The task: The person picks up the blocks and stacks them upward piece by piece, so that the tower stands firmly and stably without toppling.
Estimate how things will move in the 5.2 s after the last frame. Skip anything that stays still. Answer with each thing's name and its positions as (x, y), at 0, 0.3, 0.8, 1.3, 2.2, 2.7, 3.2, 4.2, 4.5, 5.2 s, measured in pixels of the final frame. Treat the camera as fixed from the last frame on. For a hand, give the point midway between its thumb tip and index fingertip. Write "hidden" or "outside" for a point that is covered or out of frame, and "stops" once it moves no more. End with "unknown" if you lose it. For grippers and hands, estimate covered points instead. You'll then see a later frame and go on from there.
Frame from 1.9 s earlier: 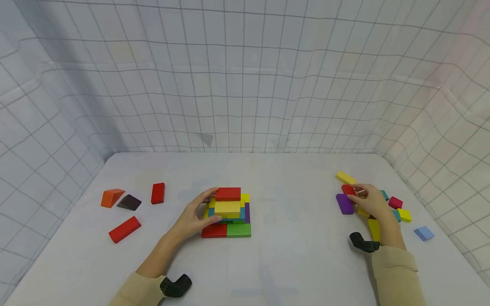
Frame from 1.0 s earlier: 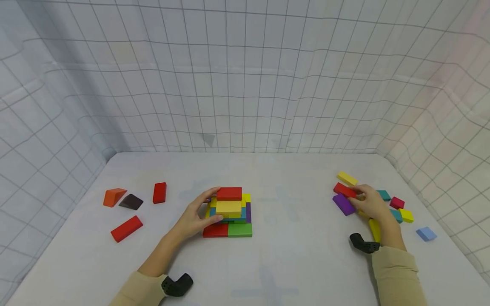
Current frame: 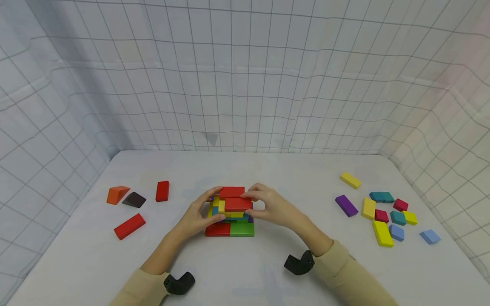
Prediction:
purple rectangular block: (346, 206) (346, 206) (346, 206) (346, 206) (346, 206) (345, 205) (340, 202) (235, 188) stops
right hand: (236, 206) (234, 206) (233, 204) (232, 200) (257, 188) (337, 200) (333, 203) (233, 191) (230, 192) (252, 179)

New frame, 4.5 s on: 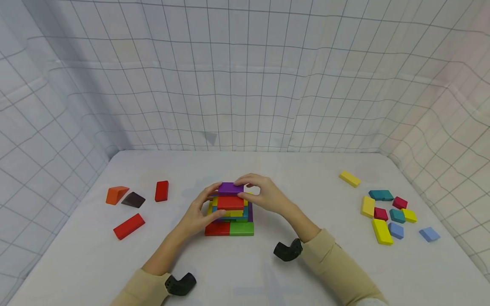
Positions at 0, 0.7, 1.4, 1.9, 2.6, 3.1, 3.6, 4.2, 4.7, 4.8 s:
pale yellow rectangular block: (350, 178) (350, 178) (349, 178) (343, 177) (249, 193) (235, 200) (231, 199) stops
right hand: (229, 192) (251, 178) (345, 177) (339, 178) (249, 194) (235, 203) (232, 197) stops

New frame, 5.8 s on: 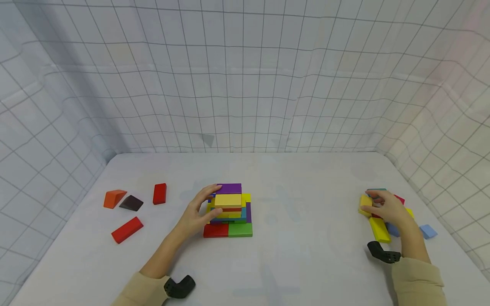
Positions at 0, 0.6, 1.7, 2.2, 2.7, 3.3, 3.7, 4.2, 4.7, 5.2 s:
pale yellow rectangular block: (365, 205) (351, 202) (281, 178) (233, 184) (229, 187) stops
bright yellow rectangular block: (380, 230) (380, 230) (380, 230) (380, 230) (380, 230) (380, 230) (379, 229) (379, 229) (368, 228) (338, 208)
right hand: (354, 199) (341, 200) (279, 181) (232, 186) (227, 188) (249, 182) (327, 198) (366, 227) (362, 230) (331, 210)

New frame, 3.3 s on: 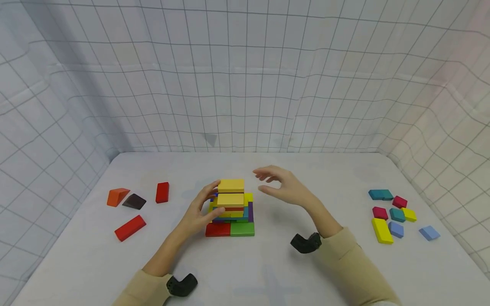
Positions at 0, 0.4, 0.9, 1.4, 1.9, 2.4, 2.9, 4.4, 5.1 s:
bright yellow rectangular block: (382, 231) (382, 230) (381, 229) (371, 228) (340, 208) (253, 193) (235, 197) (230, 196) (230, 196)
right hand: (251, 182) (329, 198) (368, 228) (364, 231) (333, 210) (251, 196) (234, 199) (232, 192) (313, 182)

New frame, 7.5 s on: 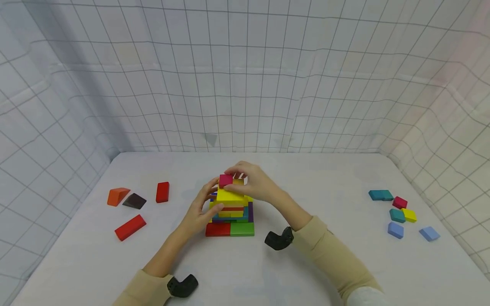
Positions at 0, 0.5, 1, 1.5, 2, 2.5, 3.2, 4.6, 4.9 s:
small teal-blue square block: (375, 195) (375, 195) (375, 195) (375, 195) (371, 197) (349, 184) (243, 180) (238, 181) (238, 181)
right hand: (219, 182) (217, 182) (273, 167) (362, 185) (360, 194) (340, 184) (236, 182) (370, 185) (373, 193)

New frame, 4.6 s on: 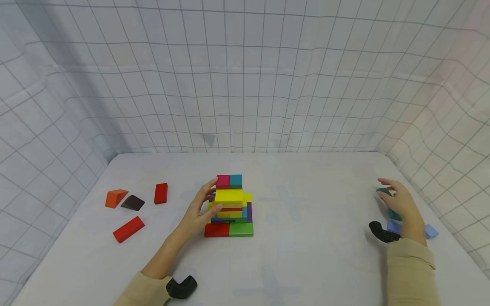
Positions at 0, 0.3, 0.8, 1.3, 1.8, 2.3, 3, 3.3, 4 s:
small teal square block: (384, 193) (382, 194) (343, 174) (257, 183) (224, 193) stops
right hand: (368, 184) (372, 191) (335, 175) (252, 185) (218, 195) (216, 195) (275, 172) (362, 180) unknown

